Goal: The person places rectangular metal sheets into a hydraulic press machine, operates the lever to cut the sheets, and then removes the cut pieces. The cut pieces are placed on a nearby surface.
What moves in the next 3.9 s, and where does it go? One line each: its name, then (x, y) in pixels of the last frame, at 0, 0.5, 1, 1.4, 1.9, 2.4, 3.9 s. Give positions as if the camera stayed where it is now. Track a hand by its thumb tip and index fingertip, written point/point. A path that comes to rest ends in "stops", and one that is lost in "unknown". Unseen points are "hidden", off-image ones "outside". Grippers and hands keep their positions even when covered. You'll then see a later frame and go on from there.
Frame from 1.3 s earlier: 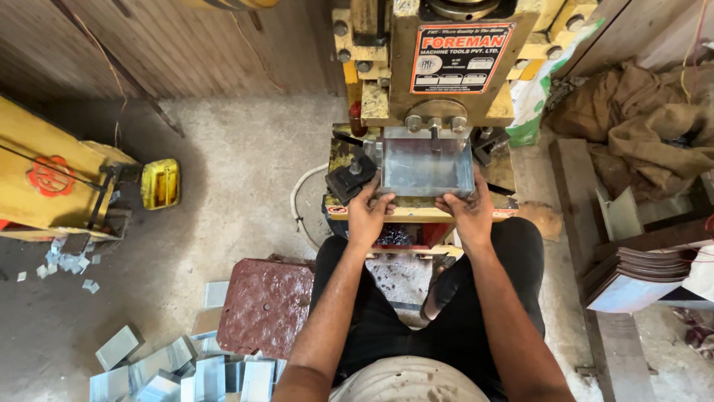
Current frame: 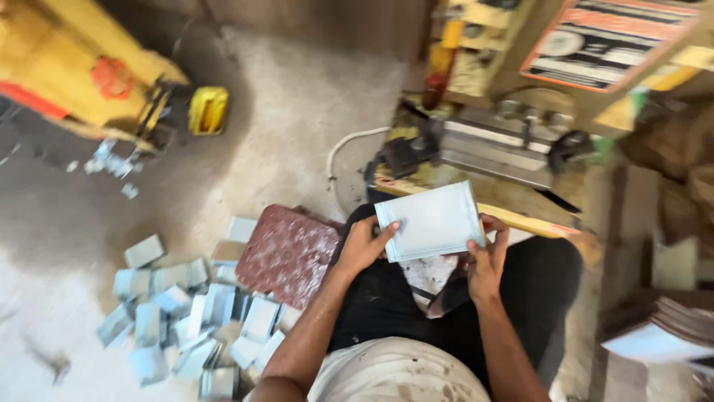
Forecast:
folded rectangular metal sheet: (430, 221) (287, 266) hidden hidden hidden hidden hidden
stool with maroon seat: (288, 255) (288, 255) (288, 255) (288, 255) (288, 255) (288, 255) (275, 185)
left hand: (390, 222)/(388, 232) (284, 292)/(283, 299) (263, 244)/(273, 242) (382, 168)/(365, 160) (383, 158)/(373, 162) (380, 158)/(379, 165) (302, 188)/(293, 191)
right hand: (471, 240)/(488, 218) (390, 259)/(382, 252) (388, 248)/(379, 248) (418, 247)/(410, 245) (413, 255)/(406, 253) (415, 258)/(409, 257) (400, 254)/(396, 256)

